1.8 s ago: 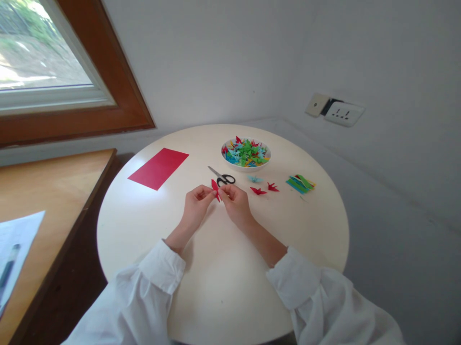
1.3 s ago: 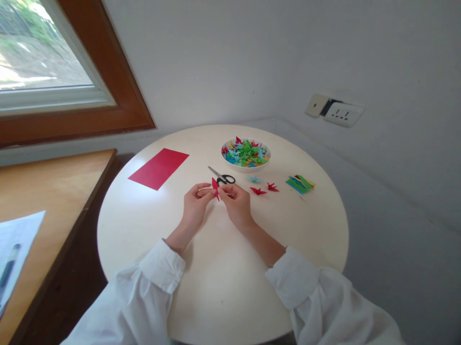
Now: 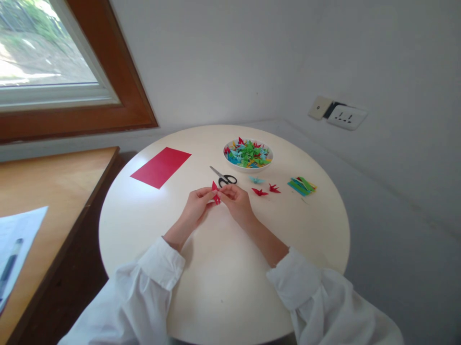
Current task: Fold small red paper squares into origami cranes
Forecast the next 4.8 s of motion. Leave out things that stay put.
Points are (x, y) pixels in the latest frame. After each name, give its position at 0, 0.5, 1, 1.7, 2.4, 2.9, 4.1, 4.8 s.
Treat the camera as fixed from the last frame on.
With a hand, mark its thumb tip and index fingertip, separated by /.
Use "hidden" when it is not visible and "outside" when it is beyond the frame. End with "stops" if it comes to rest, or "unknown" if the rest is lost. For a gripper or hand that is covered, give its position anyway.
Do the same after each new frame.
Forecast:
left hand: (220, 191)/(221, 194) (219, 190)/(217, 198) (220, 191)/(219, 199) (216, 188)/(213, 195) (221, 192)/(214, 191) (223, 197)/(218, 187) (220, 193)/(218, 190) (219, 192)/(210, 191)
right hand: (218, 193)/(220, 193) (212, 196)/(212, 199) (213, 198)/(216, 203) (211, 197)/(213, 205) (218, 191)/(220, 191) stops

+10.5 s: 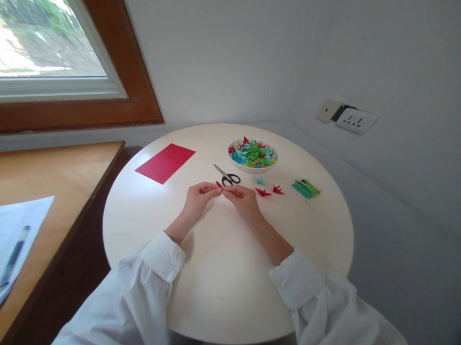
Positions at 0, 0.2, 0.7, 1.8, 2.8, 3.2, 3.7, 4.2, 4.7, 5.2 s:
right hand: (223, 192)/(221, 190) (223, 191)/(221, 190) (223, 192)/(220, 191) (222, 192)/(225, 194) (220, 195)/(220, 199) (220, 196)/(222, 201) (230, 192)/(230, 198) (228, 194)/(228, 185) (227, 195)/(223, 184) (227, 194)/(227, 192)

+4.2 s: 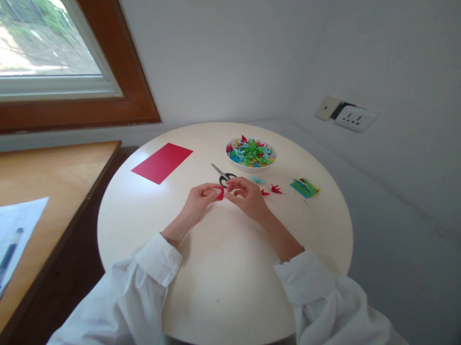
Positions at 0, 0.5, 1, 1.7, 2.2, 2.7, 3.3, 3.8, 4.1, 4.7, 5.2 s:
right hand: (225, 194)/(225, 185) (224, 195)/(220, 184) (224, 194)/(224, 192) (225, 196)/(224, 196) (227, 195)/(225, 197) (225, 192)/(224, 194) (225, 193)/(228, 189) (224, 194)/(228, 192) (224, 195)/(228, 194) (222, 194)/(222, 191) (223, 192)/(220, 192)

